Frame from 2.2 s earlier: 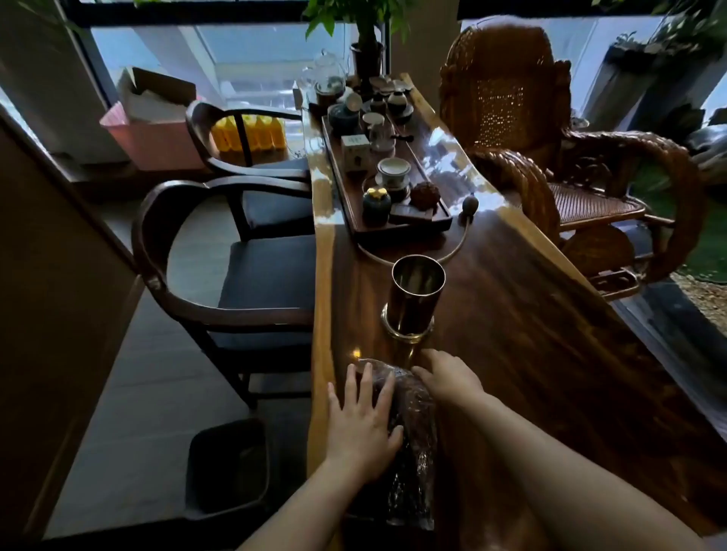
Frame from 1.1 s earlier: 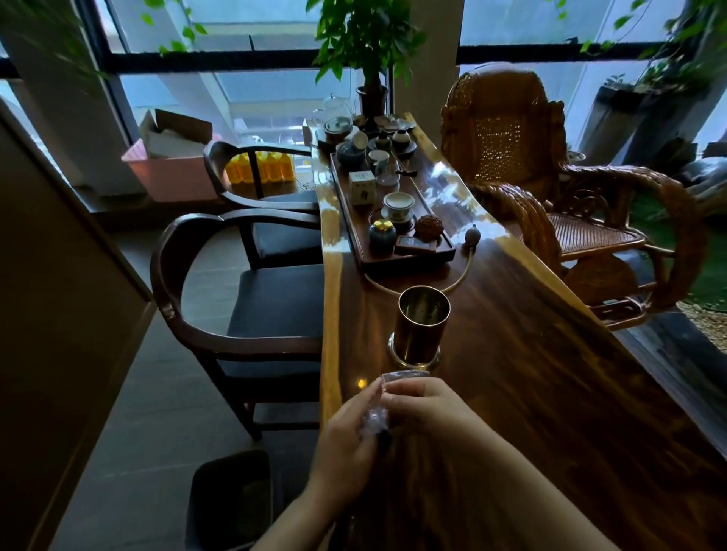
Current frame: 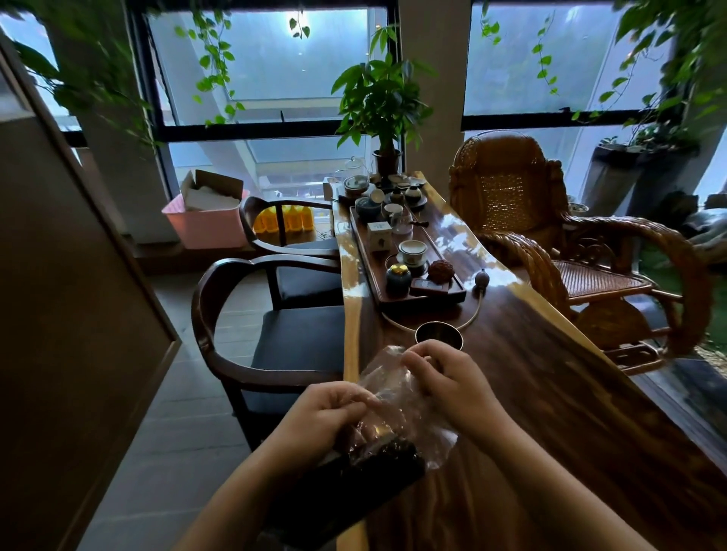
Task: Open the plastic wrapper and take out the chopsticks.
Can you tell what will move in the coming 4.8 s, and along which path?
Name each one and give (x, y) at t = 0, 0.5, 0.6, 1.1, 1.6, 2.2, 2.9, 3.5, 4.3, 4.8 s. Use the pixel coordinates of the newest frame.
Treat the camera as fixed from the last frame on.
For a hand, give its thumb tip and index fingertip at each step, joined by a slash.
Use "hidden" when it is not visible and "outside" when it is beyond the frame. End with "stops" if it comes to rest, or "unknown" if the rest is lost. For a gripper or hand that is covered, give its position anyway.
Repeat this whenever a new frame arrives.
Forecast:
clear plastic wrapper: (373, 445) (380, 447) (391, 417) (390, 422) (376, 428) (374, 430) (379, 422) (354, 440) (355, 428) (345, 404)
bundle of black chopsticks: (352, 486) (360, 482) (390, 447) (377, 462) (363, 495) (370, 462) (380, 443) (368, 461) (379, 452) (339, 434)
left hand: (361, 402)/(379, 405) (364, 406)/(372, 386) (375, 410)/(357, 361) (393, 417)/(389, 405) (390, 418)/(385, 395) (344, 413)/(343, 378) (353, 373)/(352, 374) (334, 370)/(332, 372) (288, 368)/(298, 365) (379, 431)/(328, 349)
right hand: (398, 360)/(399, 364) (406, 371)/(403, 392) (404, 374)/(398, 393) (386, 365)/(403, 375) (375, 380)/(375, 385) (409, 357)/(412, 366) (420, 381)/(414, 357) (397, 439)/(403, 436) (398, 368)/(398, 363) (370, 345)/(371, 342)

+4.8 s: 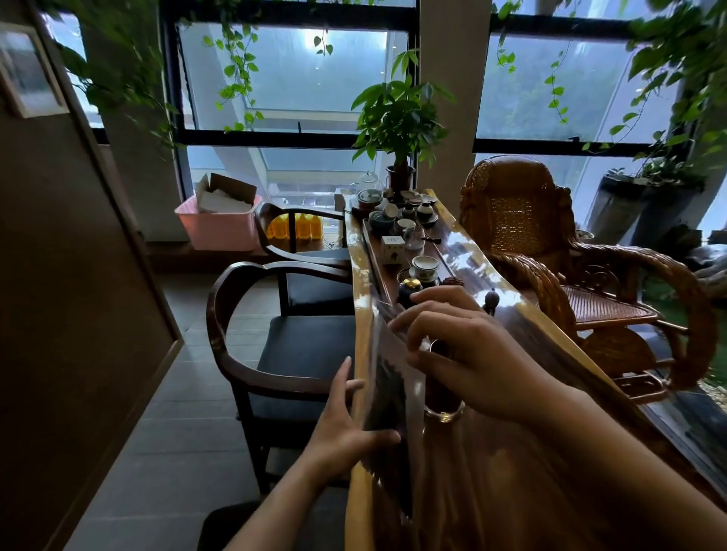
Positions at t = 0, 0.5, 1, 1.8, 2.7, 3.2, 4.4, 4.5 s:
clear plastic wrapper: (392, 409) (404, 407) (381, 378) (359, 357) (349, 354) (367, 354) (443, 349) (451, 348)
bundle of black chopsticks: (390, 437) (398, 438) (391, 425) (386, 404) (374, 391) (387, 387) (455, 390) (464, 388)
left hand: (404, 441)/(352, 357) (415, 422)/(376, 382) (387, 388)/(365, 372) (348, 363)/(356, 354) (347, 364)/(352, 342) (356, 363)/(358, 332) (438, 355)/(426, 341) (448, 354)/(437, 344)
right hand: (410, 355)/(409, 352) (418, 322)/(419, 315) (421, 365)/(428, 318) (453, 357)/(443, 340) (450, 372)/(452, 364) (460, 367)/(465, 364) (517, 391)/(506, 390) (531, 387)/(518, 387)

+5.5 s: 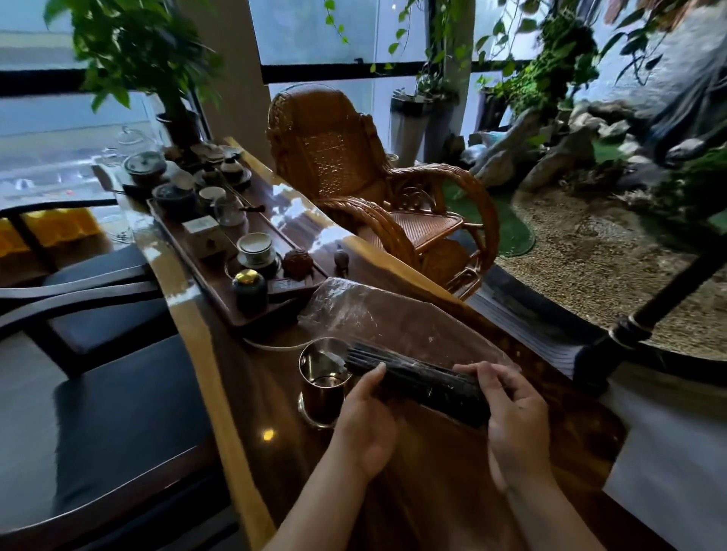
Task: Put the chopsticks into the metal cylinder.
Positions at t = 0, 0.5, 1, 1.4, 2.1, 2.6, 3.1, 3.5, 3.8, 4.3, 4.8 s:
clear plastic wrapper: (407, 344) (392, 346) (387, 345) (377, 335) (365, 329) (363, 320) (355, 309) (345, 307) (344, 303) (347, 300) (354, 296)
bundle of black chopsticks: (418, 383) (406, 378) (402, 372) (384, 362) (366, 352) (359, 349) (351, 345) (340, 346) (334, 349) (329, 356) (329, 356)
left hand: (390, 369)/(409, 367) (360, 361)/(386, 361) (378, 359)/(399, 359) (368, 356)/(386, 354) (357, 349)/(374, 344) (354, 357)/(376, 352) (360, 362)/(376, 360) (359, 363)/(369, 360) (360, 362)/(371, 359) (362, 366)/(372, 360) (359, 368)/(375, 365)
right hand: (484, 365)/(461, 371) (458, 350)/(443, 356) (448, 336)/(436, 341) (424, 316)/(421, 314) (441, 338)/(437, 330) (433, 319)/(429, 310) (416, 301)/(412, 290) (398, 290)/(398, 276) (393, 311)/(395, 291) (391, 317)/(385, 311) (394, 313)/(388, 308)

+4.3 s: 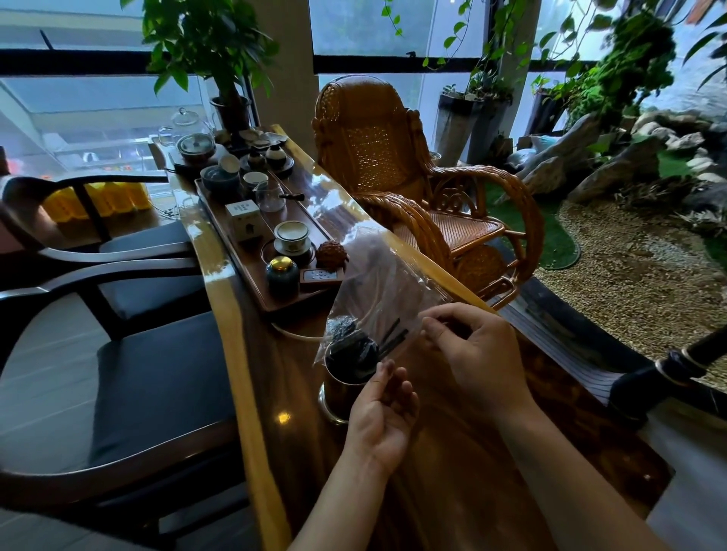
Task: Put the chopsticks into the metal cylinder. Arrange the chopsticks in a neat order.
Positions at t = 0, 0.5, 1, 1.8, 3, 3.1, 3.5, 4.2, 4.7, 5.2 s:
clear plastic wrapper: (378, 298) (386, 295) (405, 285) (504, 306) (461, 431) (462, 431) (439, 418) stops
left hand: (389, 367)/(399, 363) (386, 370)/(403, 369) (383, 368)/(407, 365) (445, 358)/(451, 357) (419, 439)/(423, 449) (419, 443)/(423, 452) (399, 431)/(403, 427) (350, 322)/(340, 306) (356, 325)/(356, 317) (370, 303)/(371, 293)
right hand: (426, 322)/(422, 315) (431, 319)/(424, 313) (444, 308)/(437, 304) (573, 364)/(566, 357) (495, 492)/(486, 499) (493, 496)/(484, 507) (443, 444)/(437, 446) (368, 321)/(373, 310) (375, 324)/(369, 323) (373, 291)/(368, 288)

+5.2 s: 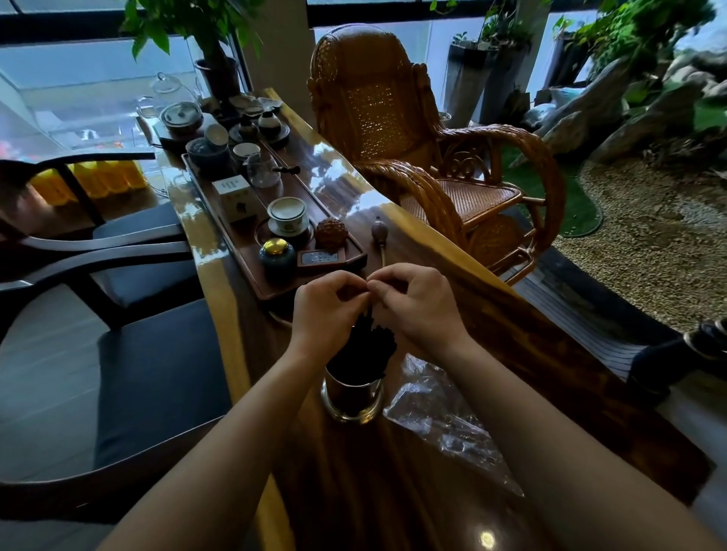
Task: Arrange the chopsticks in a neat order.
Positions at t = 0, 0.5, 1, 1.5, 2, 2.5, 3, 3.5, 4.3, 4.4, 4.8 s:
few black chopsticks: (367, 312) (357, 313) (366, 324) (354, 316) (351, 314) (365, 312) (354, 308) (307, 286) (339, 314) (349, 317) (379, 317)
left hand: (372, 296)/(372, 284) (361, 303)/(358, 281) (373, 320)/(377, 306) (356, 311)/(359, 297) (355, 313)/(358, 296) (367, 313)/(373, 294) (354, 304)/(358, 294) (271, 258)/(274, 245) (288, 314)/(290, 310) (304, 323)/(308, 317) (320, 334)/(326, 332)
right hand: (374, 282)/(369, 279) (375, 386)/(377, 367) (385, 317)/(381, 311) (405, 322)/(401, 317) (395, 330)/(392, 338) (381, 287)/(379, 288) (389, 293)/(383, 289) (400, 320)/(395, 312) (408, 294)/(395, 299) (410, 288)/(403, 297) (412, 285)/(418, 287)

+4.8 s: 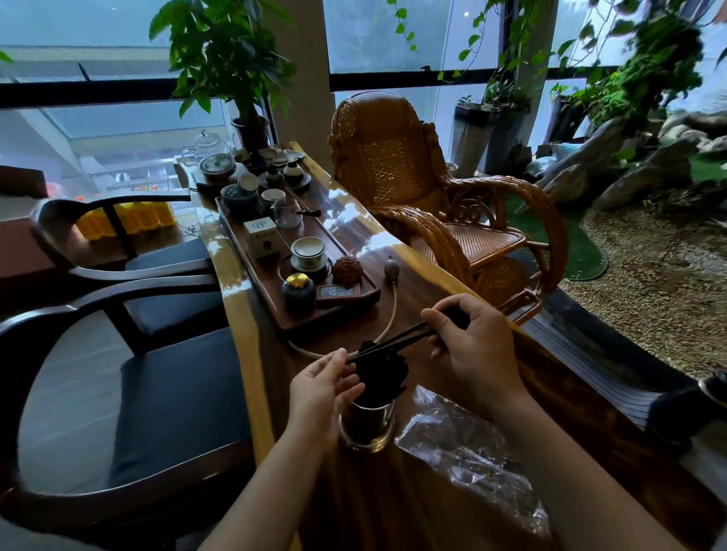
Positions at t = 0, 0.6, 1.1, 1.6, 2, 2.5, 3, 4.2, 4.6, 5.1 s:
bundle of black chopsticks: (376, 378) (369, 376) (371, 373) (377, 372) (377, 372) (377, 373) (389, 370) (379, 372) stops
left hand: (340, 357)/(345, 356) (371, 412)/(357, 377) (370, 411)/(357, 377) (367, 395)/(357, 368) (363, 398)/(355, 371) (365, 396)/(360, 373) (391, 341)/(390, 329) (370, 360)/(372, 352) (364, 359)/(367, 349) (373, 364)/(376, 351)
right hand: (425, 313)/(430, 314) (379, 364)/(376, 358) (387, 378)/(377, 368) (412, 345)/(407, 337) (410, 346)/(404, 343) (398, 350)/(396, 357) (388, 325)/(385, 324) (393, 372)/(397, 377) (389, 383)/(396, 379) (409, 361)/(407, 350)

